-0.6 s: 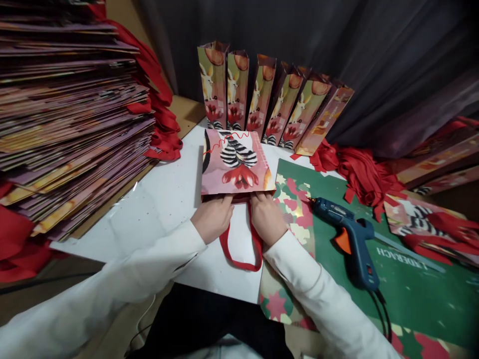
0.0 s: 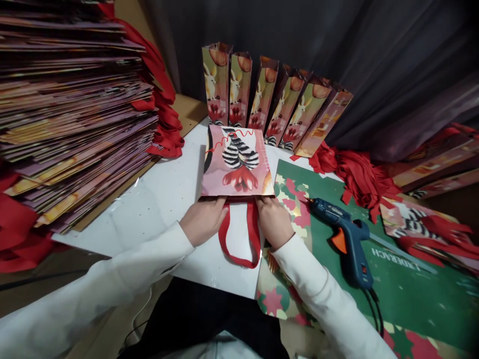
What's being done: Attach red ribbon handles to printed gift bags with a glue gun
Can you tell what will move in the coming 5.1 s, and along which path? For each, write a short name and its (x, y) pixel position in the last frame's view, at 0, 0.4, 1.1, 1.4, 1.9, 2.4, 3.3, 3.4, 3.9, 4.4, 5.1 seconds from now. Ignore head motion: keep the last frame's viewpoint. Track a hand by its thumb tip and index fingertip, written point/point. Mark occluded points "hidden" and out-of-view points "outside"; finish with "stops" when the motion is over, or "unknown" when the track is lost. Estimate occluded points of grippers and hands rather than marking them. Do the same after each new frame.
red ribbon handle: (239, 249) (237, 244) (228, 240) (229, 240) (232, 238) (231, 239) (228, 243) (227, 243) (230, 242) (232, 243) (238, 233)
left hand: (225, 206)/(226, 196) (212, 201)/(229, 190) (222, 197)/(231, 194) (224, 197)/(231, 194) (207, 196)/(217, 195) (209, 196)/(217, 195) (227, 204)/(232, 201) (226, 205)/(231, 202) (224, 200)/(234, 194) (225, 202)/(233, 198) (215, 199)/(238, 181)
right hand: (262, 206)/(256, 202) (256, 203)/(251, 188) (245, 199)/(239, 191) (246, 200)/(242, 196) (263, 200)/(255, 196) (264, 200)/(255, 194) (239, 207)/(235, 203) (238, 208)/(235, 207) (256, 204)/(249, 196) (253, 203)/(247, 196) (255, 201)/(247, 193)

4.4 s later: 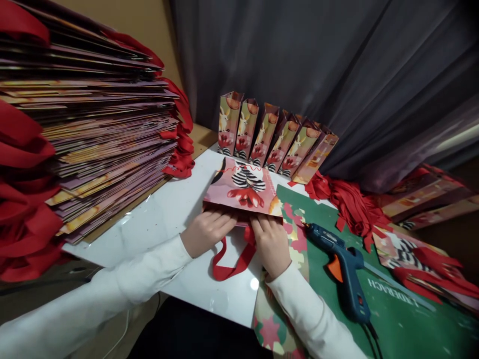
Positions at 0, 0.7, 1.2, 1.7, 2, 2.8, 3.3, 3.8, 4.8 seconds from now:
pink printed gift bag: (244, 189) (245, 188) (242, 187) (246, 186) (255, 186) (249, 194) stops
red ribbon handle: (234, 263) (238, 254) (240, 252) (238, 255) (237, 255) (233, 259) (235, 258) (240, 251) (241, 258)
left hand: (230, 222)/(237, 219) (219, 219)/(242, 203) (226, 221)/(236, 210) (226, 214)/(239, 210) (236, 213)/(243, 212) (220, 222)/(232, 223) (217, 216)/(229, 216) (217, 213)/(234, 212) (236, 215)/(242, 214)
right hand: (254, 224)/(249, 218) (256, 223)/(249, 215) (246, 215)/(241, 207) (255, 217)/(242, 205) (260, 225)/(253, 211) (265, 230)/(256, 222) (269, 229)/(259, 216) (272, 226)/(262, 217) (264, 224)/(257, 218)

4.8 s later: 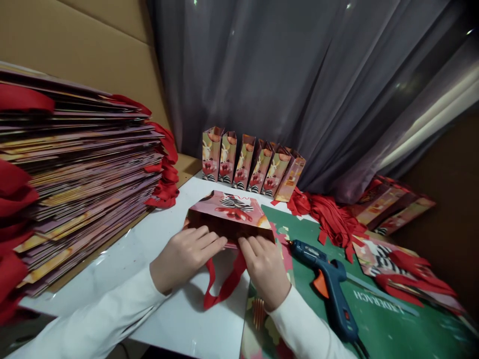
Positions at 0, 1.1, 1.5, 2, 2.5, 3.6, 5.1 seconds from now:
pink printed gift bag: (231, 216) (220, 226) (228, 215) (229, 213) (222, 208) (221, 195) (226, 196)
red ribbon handle: (223, 284) (233, 225) (233, 214) (233, 209) (229, 210) (211, 202) (213, 207)
red ribbon handle: hidden hidden hidden (342, 195) (258, 270) (241, 273) (239, 273)
left hand: (217, 241)/(223, 238) (207, 215)/(221, 205) (224, 197)/(225, 198) (222, 187)/(223, 186) (238, 245)/(247, 236) (227, 229)/(225, 226) (228, 232)/(230, 230)

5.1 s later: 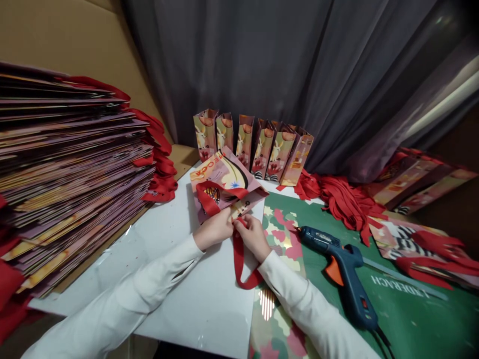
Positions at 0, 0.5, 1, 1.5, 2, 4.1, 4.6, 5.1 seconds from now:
red ribbon handle: (212, 197) (212, 198) (212, 199) (212, 200) (212, 204) (209, 211) (204, 210) hidden
right hand: (235, 220)/(236, 224) (235, 220)/(237, 224) (241, 220)/(239, 227) (237, 220)/(237, 224) (236, 222)/(236, 224) (246, 222)/(244, 227) (240, 225)/(246, 233) (241, 225)/(245, 234)

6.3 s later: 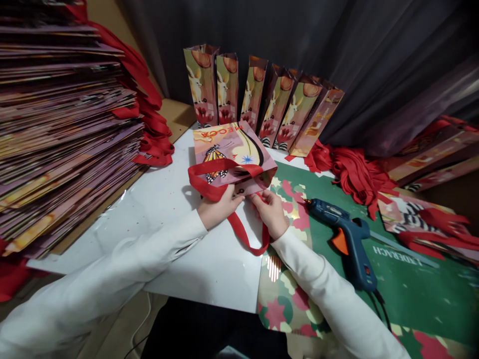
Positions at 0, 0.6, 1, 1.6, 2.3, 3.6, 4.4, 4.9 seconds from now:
pink printed gift bag: (232, 160) (232, 160) (236, 161) (232, 161) (228, 170) (225, 167) (223, 165) (222, 164)
red ribbon handle: (213, 177) (214, 179) (216, 180) (212, 189) (214, 197) (236, 167) stops
red ribbon handle: (251, 237) (251, 241) (251, 243) (251, 240) (251, 250) (238, 244) (241, 225) (237, 243)
left hand: (241, 196)/(237, 190) (242, 195)/(238, 190) (245, 197)/(240, 192) (217, 200)/(221, 194) (214, 225)/(234, 217) (201, 223)/(227, 215) (196, 223)/(223, 212) (196, 223)/(225, 212)
right hand: (251, 194)/(254, 200) (250, 192)/(249, 204) (251, 189)/(256, 199) (254, 195)/(259, 186) (255, 193)/(248, 169) (244, 235)/(245, 211) (200, 274)/(208, 238) unknown

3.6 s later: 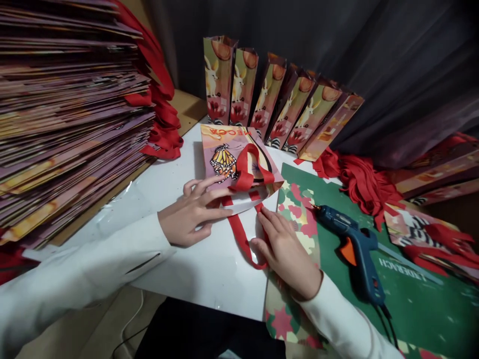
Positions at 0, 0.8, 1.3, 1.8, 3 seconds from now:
red ribbon handle: (245, 246) (249, 227) (247, 249) stops
blue hot glue gun: (356, 244) (356, 244) hidden hidden (265, 202)
left hand: (209, 222)/(236, 215) (204, 222)/(232, 213) (204, 221)/(236, 213) (203, 224)/(234, 212) (197, 228)/(230, 213)
right hand: (253, 238)/(255, 213) (208, 276)/(216, 239) unknown

